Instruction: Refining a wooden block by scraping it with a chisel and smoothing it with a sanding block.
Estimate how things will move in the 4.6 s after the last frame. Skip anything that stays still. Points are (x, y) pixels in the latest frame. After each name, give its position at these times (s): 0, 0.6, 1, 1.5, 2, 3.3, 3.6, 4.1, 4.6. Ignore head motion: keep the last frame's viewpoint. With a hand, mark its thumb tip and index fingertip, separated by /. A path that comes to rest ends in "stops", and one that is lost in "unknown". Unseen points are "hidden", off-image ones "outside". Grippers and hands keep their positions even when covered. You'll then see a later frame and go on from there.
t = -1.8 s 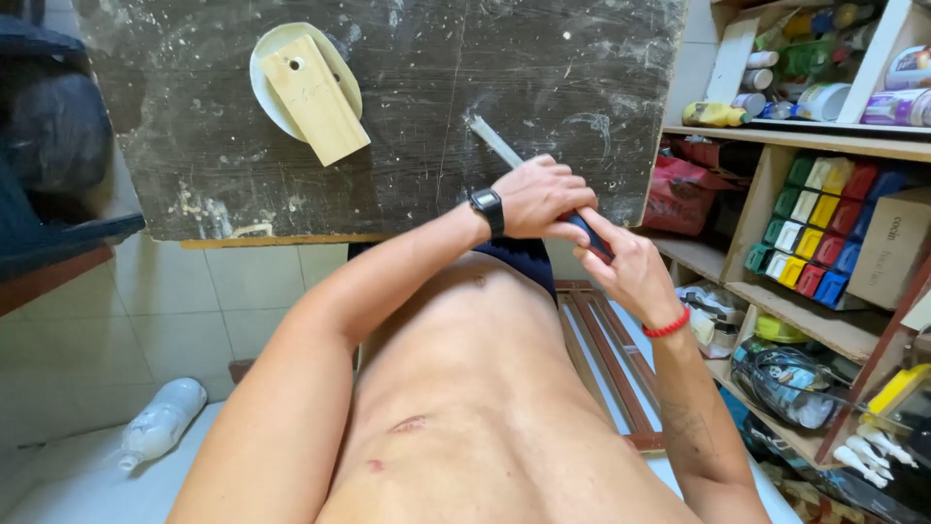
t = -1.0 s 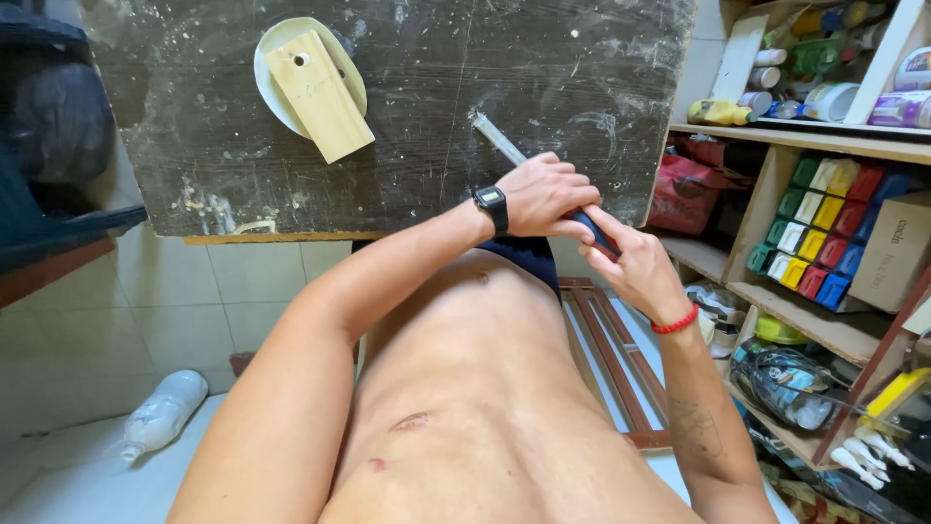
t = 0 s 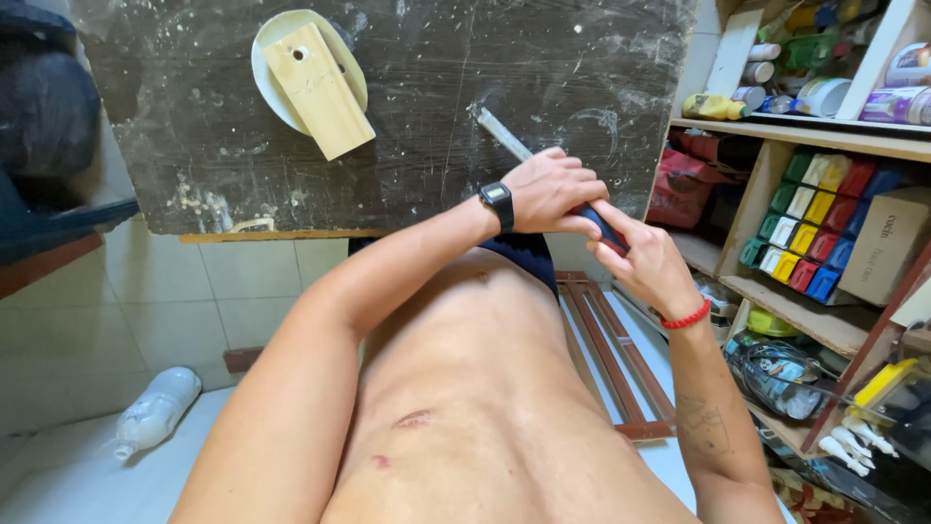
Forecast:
chisel with red and blue handle: (551, 182) (541, 168) (549, 176) (552, 181) (565, 213) (578, 253) (574, 243) (566, 220) (537, 203)
left hand: (599, 245)/(590, 201) (592, 233)/(580, 188) (599, 240)/(586, 196) (601, 240)/(588, 198) (606, 277)/(598, 238) (613, 306)/(600, 286) (612, 289)/(599, 271) (607, 261)/(594, 244) (584, 242)/(571, 227)
right hand: (593, 245)/(592, 203) (581, 234)/(582, 188) (590, 240)/(590, 196) (591, 242)/(590, 199) (594, 279)/(601, 242) (582, 314)/(585, 308) (583, 304)/(585, 294) (580, 283)/(585, 274) (558, 273)/(564, 256)

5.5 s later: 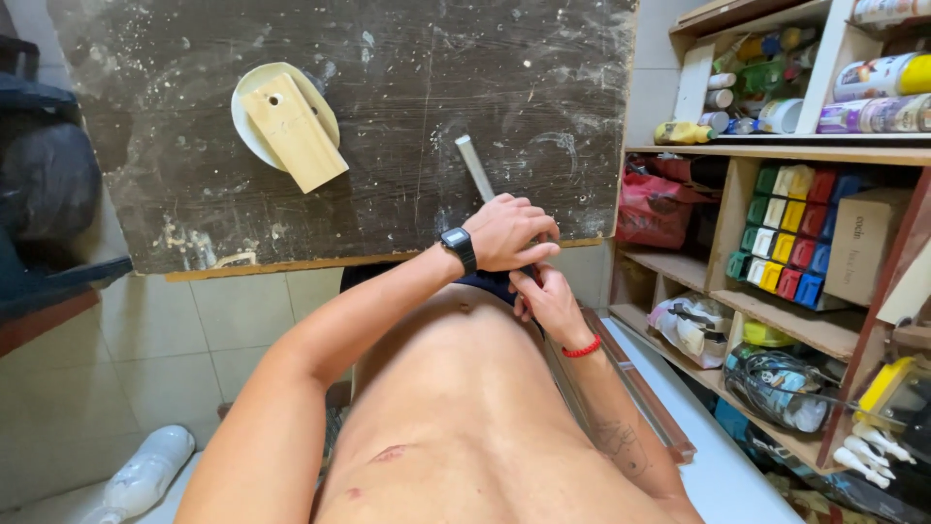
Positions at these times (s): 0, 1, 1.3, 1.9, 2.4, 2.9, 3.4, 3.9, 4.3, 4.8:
chisel with red and blue handle: (496, 215) (536, 159) (535, 160) (488, 155) (468, 126) (459, 122) (452, 127) (459, 112) (446, 136) (406, 126)
left hand: (555, 250)/(550, 240) (596, 193)/(587, 192) (595, 193)/(586, 193) (552, 183)/(546, 182) (534, 148)/(535, 143) (526, 147)/(528, 139) (522, 152)/(526, 142) (528, 139)/(532, 126) (514, 157)/(510, 150) (484, 128)/(484, 122)
right hand: (509, 270)/(514, 288) (535, 205)/(526, 222) (535, 205)/(527, 220) (500, 212)/(498, 220) (472, 174)/(474, 185) (463, 171)/(464, 185) (454, 173)/(455, 191) (456, 157)/(459, 181) (461, 204)/(467, 213) (416, 182)/(433, 196)

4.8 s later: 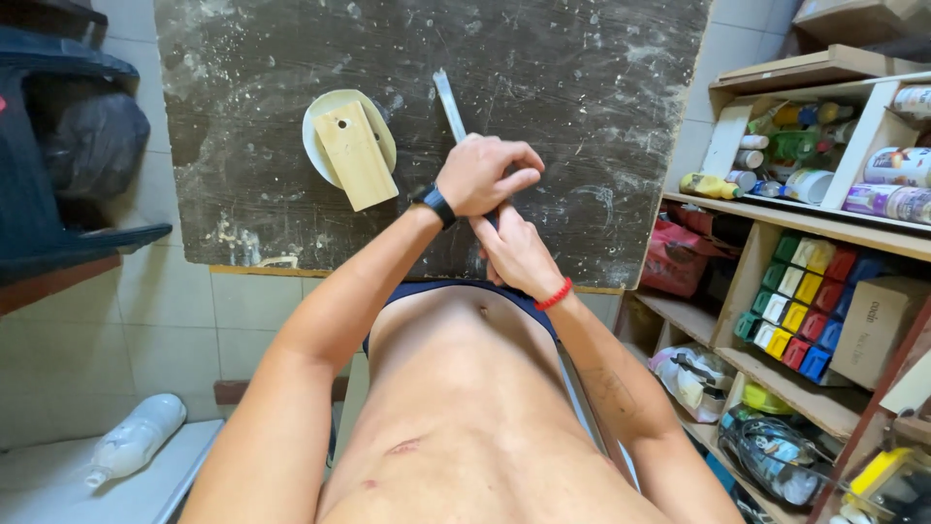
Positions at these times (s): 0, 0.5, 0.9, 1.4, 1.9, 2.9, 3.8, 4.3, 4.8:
chisel with red and blue handle: (468, 162) (470, 165) (468, 160) (469, 162) (469, 161) (468, 158) (475, 152) (487, 155) (492, 167)
left hand: (540, 174)/(540, 167) (541, 178)/(540, 172) (544, 179)/(544, 172) (542, 180)/(539, 175) (543, 177)/(541, 172) (540, 176)/(534, 173) (553, 159)/(545, 163) (564, 154)/(551, 165) (570, 164)/(556, 177)
right hand: (471, 217)/(483, 231) (472, 220)/(481, 237) (475, 220)/(481, 237) (475, 221)/(479, 234) (477, 222)/(477, 233) (476, 222)/(478, 232) (484, 206)/(491, 222) (509, 212)/(511, 221) (514, 222)/(518, 234)

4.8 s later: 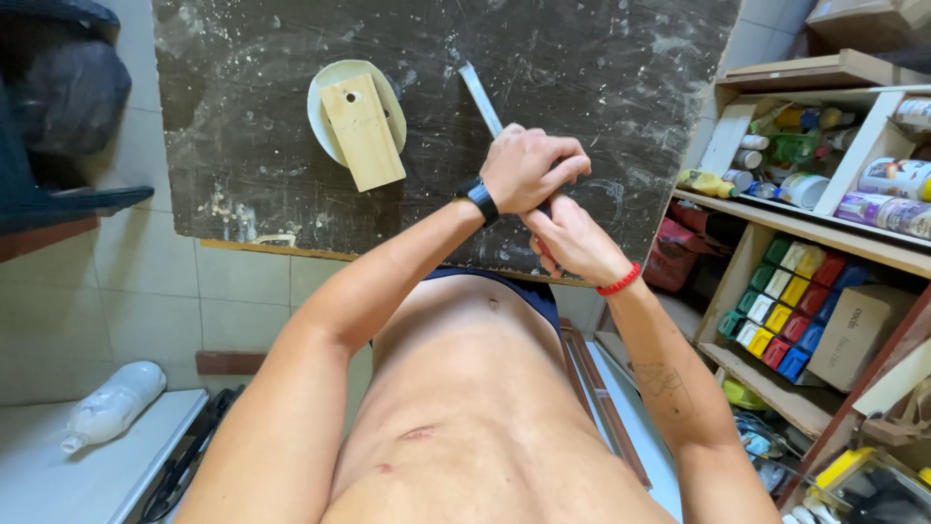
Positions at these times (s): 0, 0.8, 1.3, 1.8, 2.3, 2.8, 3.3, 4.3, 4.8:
chisel with red and blue handle: (508, 157) (505, 146) (502, 139) (502, 137) (503, 151) (501, 150) (494, 136) (490, 151) (483, 150)
left hand: (589, 160)/(572, 172) (589, 147)/(573, 160) (584, 139)/(569, 152) (585, 139)/(567, 151) (583, 153)/(567, 164) (581, 153)/(566, 163) (576, 139)/(561, 151) (571, 156)/(556, 166) (564, 157)/(549, 164)
right hand: (526, 217)/(529, 228) (525, 207)/(526, 216) (521, 199)/(521, 208) (520, 199)/(521, 209) (522, 213)/(521, 217) (517, 210)/(518, 225) (511, 201)/(511, 208) (505, 219)/(508, 246) (494, 217)/(502, 228)

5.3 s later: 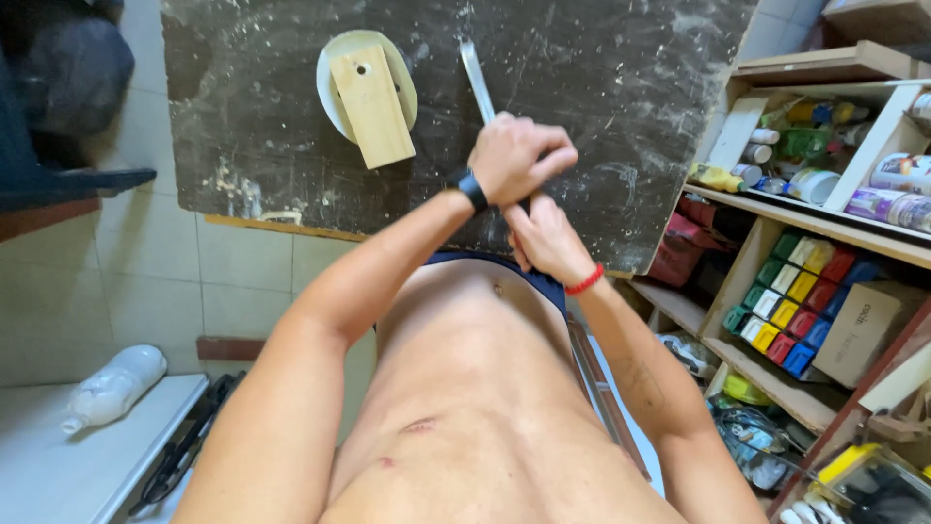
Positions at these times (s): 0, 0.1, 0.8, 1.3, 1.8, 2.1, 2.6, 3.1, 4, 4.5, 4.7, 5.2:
chisel with red and blue handle: (495, 140) (498, 136) (495, 149) (496, 154) (387, 161) (273, 124) (243, 98) (266, 96) (270, 107) stops
wooden sanding block with sandpaper disc: (371, 100) (371, 100) (371, 100) (371, 100) (371, 100) (371, 100) (419, 125) (469, 123) (508, 32) (481, 39) (475, 55) (482, 51)
left hand: (578, 154)/(561, 158) (582, 153)/(564, 158) (578, 161)/(557, 167) (571, 154)/(575, 146) (403, 184)/(420, 179) (300, 165)/(293, 157) (253, 141)/(227, 112) (268, 142)/(243, 105) (192, 101)/(170, 90) stops
right hand: (504, 210)/(510, 238) (507, 207)/(511, 239) (507, 212)/(515, 234) (503, 206)/(501, 209) (423, 225)/(414, 202) (343, 161)/(402, 85) (407, 159)/(411, 111) (459, 155)/(463, 111) (498, 68)/(503, 24) (477, 81)/(475, 37) (470, 96)/(468, 56) (478, 96)/(472, 43)

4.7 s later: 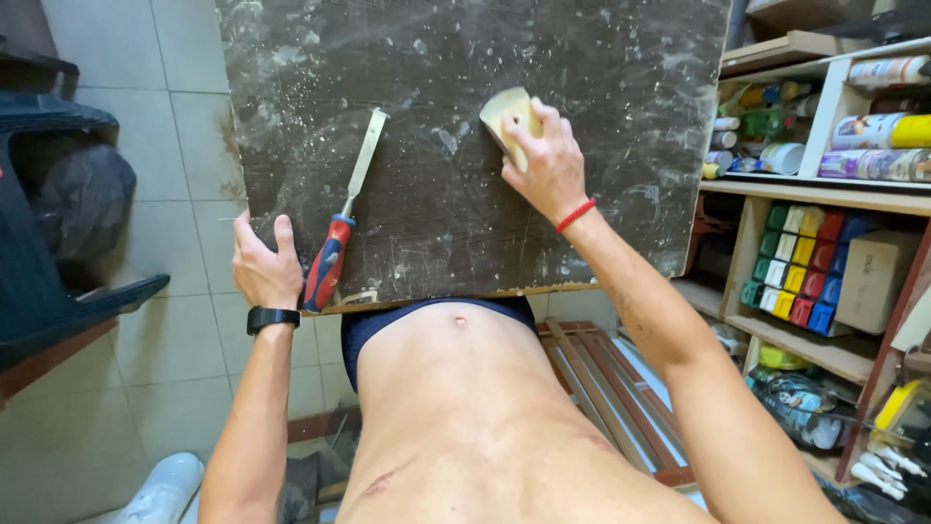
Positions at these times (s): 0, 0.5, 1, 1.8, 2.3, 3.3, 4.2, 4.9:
wooden sanding block with sandpaper disc: (515, 124) (522, 120) (533, 113) (523, 106) (526, 105) (534, 91) (535, 74) (525, 92)
right hand: (512, 157)/(509, 126) (518, 156)/(513, 116) (531, 150)/(526, 116) (524, 142)/(515, 110) (531, 143)/(518, 111) (535, 132)/(527, 95) (535, 116)/(529, 80) (535, 125)/(516, 97)

